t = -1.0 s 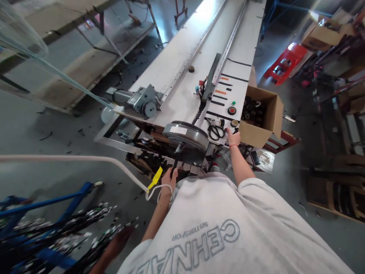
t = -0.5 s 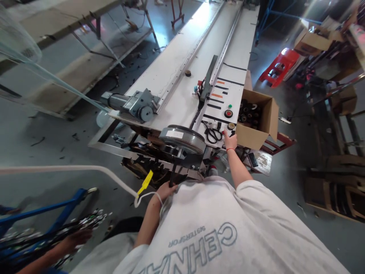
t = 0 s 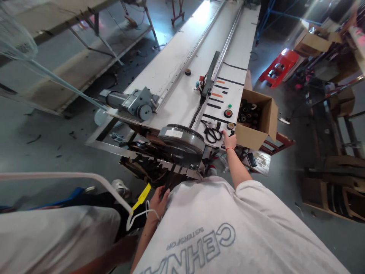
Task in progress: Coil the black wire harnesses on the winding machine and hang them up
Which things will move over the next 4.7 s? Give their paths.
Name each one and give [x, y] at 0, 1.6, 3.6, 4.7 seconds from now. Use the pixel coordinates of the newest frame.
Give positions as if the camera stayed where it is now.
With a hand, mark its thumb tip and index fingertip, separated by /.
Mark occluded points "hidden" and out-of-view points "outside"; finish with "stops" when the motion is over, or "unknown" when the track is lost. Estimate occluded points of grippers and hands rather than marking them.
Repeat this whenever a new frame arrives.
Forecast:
black scissors: [211, 133] hidden [261, 142] [220, 148]
black wire harness with red and teal connectors: [169, 179] [178, 160] [186, 120] [162, 156]
left hand: [169, 190]/[166, 188] [179, 152]/[180, 156] [216, 145]/[219, 148] [165, 149]/[171, 163]

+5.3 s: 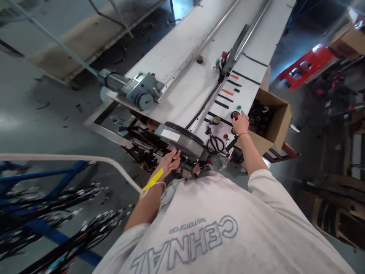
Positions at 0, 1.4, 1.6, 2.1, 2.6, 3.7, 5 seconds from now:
black wire harness with red and teal connectors: [178, 155] [174, 158] [173, 160] [166, 152] [169, 156] [166, 172] [164, 170]
left hand: [178, 146]/[176, 158] [172, 168]/[174, 170] [173, 166]/[175, 168] [165, 159]/[168, 158] [171, 162]/[173, 159] [167, 180]/[166, 182] [165, 176]/[164, 178]
right hand: [234, 118]/[236, 116] [230, 113]/[231, 108] [200, 150]/[198, 147] [176, 154]/[173, 153] [170, 154]/[165, 149] [228, 133]/[238, 136] [228, 133]/[237, 136]

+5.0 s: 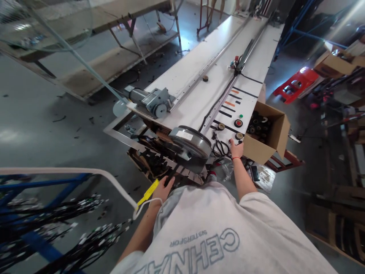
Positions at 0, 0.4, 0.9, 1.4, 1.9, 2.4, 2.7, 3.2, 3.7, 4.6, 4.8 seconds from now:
black wire harness with red and teal connectors: [173, 173] [179, 165] [177, 164] [173, 171] [180, 163] [181, 166] [181, 166] [181, 160] [175, 174] [176, 163] [178, 164]
left hand: [174, 178]/[173, 182] [183, 167]/[180, 171] [180, 172]/[178, 174] [177, 177]/[175, 180] [183, 165]/[182, 168] [185, 169]/[183, 171] [181, 164]/[183, 164] [191, 162]/[176, 150] [171, 186]/[171, 189] [177, 162]/[182, 169] [178, 163]/[183, 169]

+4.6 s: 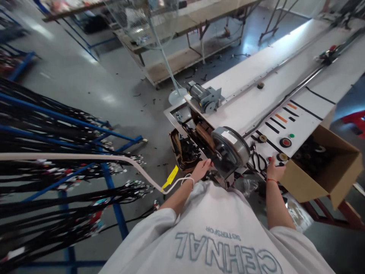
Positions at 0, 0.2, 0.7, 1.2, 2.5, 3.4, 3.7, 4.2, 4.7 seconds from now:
black wire harness with red and teal connectors: [210, 160] [211, 161] [203, 167] [210, 163] [211, 166] [210, 162] [214, 162] [209, 163] [211, 156]
left hand: [212, 159]/[213, 167] [212, 161]/[213, 168] [200, 173]/[199, 176] [211, 162]/[209, 167] [212, 166]/[215, 167] [212, 164]/[209, 159] [216, 163]/[214, 168] [211, 155]/[214, 162] [219, 153]/[218, 158]
right hand: [271, 157]/[280, 165] [270, 157]/[280, 165] [270, 158]/[280, 164] [272, 157]/[281, 164] [272, 157]/[281, 164] [271, 157]/[281, 164] [270, 157]/[281, 164] [269, 152]/[283, 156] [242, 133]/[234, 139]

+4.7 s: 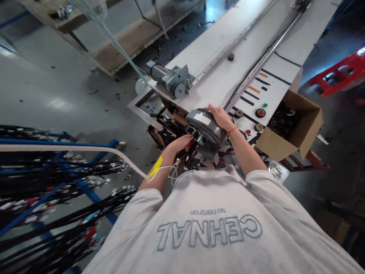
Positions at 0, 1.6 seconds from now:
black wire harness with red and teal connectors: [191, 142] [184, 136]
left hand: [199, 137]/[199, 142] [175, 145]/[182, 141]
right hand: [215, 111]/[210, 120] [211, 150]/[215, 162]

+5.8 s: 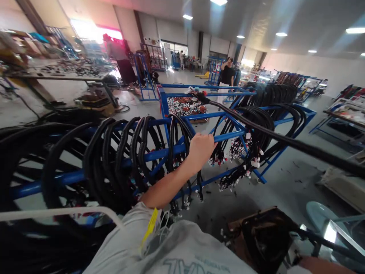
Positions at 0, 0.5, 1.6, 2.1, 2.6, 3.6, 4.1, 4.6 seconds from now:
black wire harness with branched ends: [244, 155] [233, 155] [253, 171] [261, 193] [347, 252] outside outside outside
left hand: [217, 143]/[210, 142] [231, 163]/[225, 148] [265, 170]/[260, 173] [262, 210]/[268, 200] [345, 260]/[317, 254] outside outside outside

